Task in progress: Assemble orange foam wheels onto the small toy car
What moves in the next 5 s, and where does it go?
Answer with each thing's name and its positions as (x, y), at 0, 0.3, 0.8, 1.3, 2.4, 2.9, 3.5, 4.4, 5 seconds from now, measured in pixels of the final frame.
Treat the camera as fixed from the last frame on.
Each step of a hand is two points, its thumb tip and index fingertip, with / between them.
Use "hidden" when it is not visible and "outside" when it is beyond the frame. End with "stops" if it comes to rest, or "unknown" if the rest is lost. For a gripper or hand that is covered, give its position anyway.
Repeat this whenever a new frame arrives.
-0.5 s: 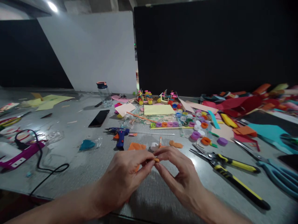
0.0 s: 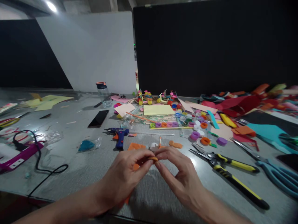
left hand: (153, 162)/(158, 160) (154, 160)/(157, 160) (154, 160)/(157, 159) (157, 160)/(158, 163) (156, 159)/(155, 167) (152, 157)/(154, 165) (158, 162)/(156, 166) (158, 158)/(156, 167) (157, 156)/(154, 163)
right hand: (157, 163)/(154, 162) (158, 163)/(152, 161) (156, 161)/(154, 162) (157, 162)/(155, 165) (154, 168)/(151, 158) (155, 167)/(152, 158) (154, 169)/(150, 159) (157, 163)/(152, 154) (156, 166)/(152, 149)

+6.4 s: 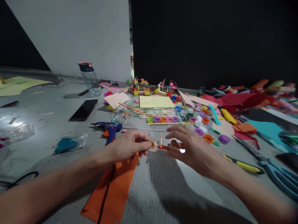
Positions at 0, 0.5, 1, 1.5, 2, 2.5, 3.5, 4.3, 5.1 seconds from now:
small orange foam disc: (152, 145) (156, 144) (157, 145) (158, 145) (158, 144) (158, 144) (155, 143) hidden (159, 148)
left hand: (155, 145)/(150, 152) (156, 143)/(153, 150) (159, 143)/(154, 150) (159, 143)/(155, 150) (158, 144)/(154, 150) (158, 145)/(154, 151) (156, 141)/(149, 147) (159, 143)/(159, 148) (161, 143)/(158, 148)
right hand: (167, 150)/(167, 142) (164, 146)/(164, 148) (164, 143)/(162, 148) (165, 143)/(163, 149) (166, 144)/(164, 149) (166, 143)/(163, 150) (158, 146)/(157, 142) (160, 145)/(157, 143) (167, 142)/(166, 150)

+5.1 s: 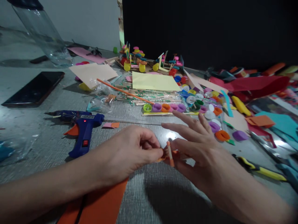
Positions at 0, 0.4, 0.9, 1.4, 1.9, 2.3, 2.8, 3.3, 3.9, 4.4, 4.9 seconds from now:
small orange foam disc: (161, 159) (162, 157) (160, 158) (160, 158) (157, 153) (158, 154) (159, 154) (160, 157) (159, 156) (159, 155) (160, 153)
left hand: (166, 151)/(159, 158) (165, 152)/(161, 157) (165, 152)/(160, 160) (164, 149)/(160, 159) (159, 159)/(160, 152) (162, 157)/(162, 156) (162, 159)/(165, 155) (162, 161)/(166, 158) (160, 158)/(167, 157) (158, 157)/(167, 156) (161, 159)/(168, 152)

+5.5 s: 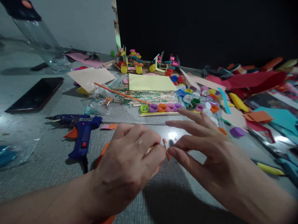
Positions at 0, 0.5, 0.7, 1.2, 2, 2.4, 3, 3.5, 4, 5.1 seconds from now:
small orange foam disc: (157, 153) (157, 155) (158, 156) (159, 159) (161, 159) (161, 157) (158, 157) stops
small orange toy car with white wheels: (169, 152) (169, 152) (170, 153) (172, 159) (170, 158) (171, 157) stops
left hand: (159, 154)/(161, 155) (161, 154)/(162, 156) (158, 156)/(161, 153) (158, 147)/(159, 155) (164, 151)/(160, 157) (159, 151)/(162, 156) (163, 151)/(162, 157) (155, 158)/(162, 152) (158, 159)/(162, 154) (153, 160)/(160, 156)
right hand: (173, 148)/(176, 160) (173, 148)/(172, 159) (176, 146)/(173, 156) (171, 148)/(173, 163) (168, 146)/(168, 161) (168, 146)/(168, 161) (169, 143)/(166, 157) (168, 145)/(166, 159) (170, 145)/(167, 159) (174, 149)/(173, 159)

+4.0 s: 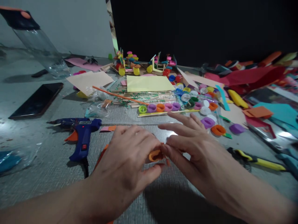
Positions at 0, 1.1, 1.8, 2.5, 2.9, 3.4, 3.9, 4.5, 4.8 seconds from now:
left hand: (156, 159)/(160, 154) (151, 160)/(157, 156) (151, 160)/(153, 157) (153, 160)/(153, 157) (155, 157)/(159, 153) (156, 154)/(160, 156) (158, 153)/(161, 150) (162, 154)/(161, 149) (163, 154)/(162, 151)
right hand: (167, 144)/(165, 158) (170, 149)/(170, 158) (163, 165)/(160, 172) (163, 168)/(162, 158) (167, 160)/(169, 157) (173, 156)/(170, 163) stops

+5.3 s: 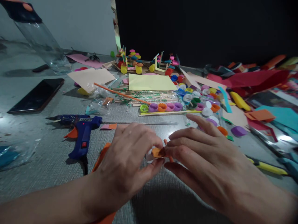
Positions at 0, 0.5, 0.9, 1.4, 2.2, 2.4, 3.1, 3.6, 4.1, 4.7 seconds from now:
left hand: (159, 153)/(162, 151) (161, 153)/(160, 156) (162, 155)/(160, 155) (147, 139)/(147, 149) (160, 148)/(158, 154) (160, 147)/(160, 152) (161, 139)/(163, 146) (150, 119)/(154, 119) (158, 145)/(154, 149) (176, 190)/(180, 185)
right hand: (173, 157)/(171, 163) (173, 156)/(173, 166) (171, 158)/(170, 165) (195, 143)/(196, 151) (170, 159)/(172, 155) (171, 157)/(171, 154) (171, 164)/(173, 154) (234, 119)/(221, 124) (280, 139)/(251, 146) outside

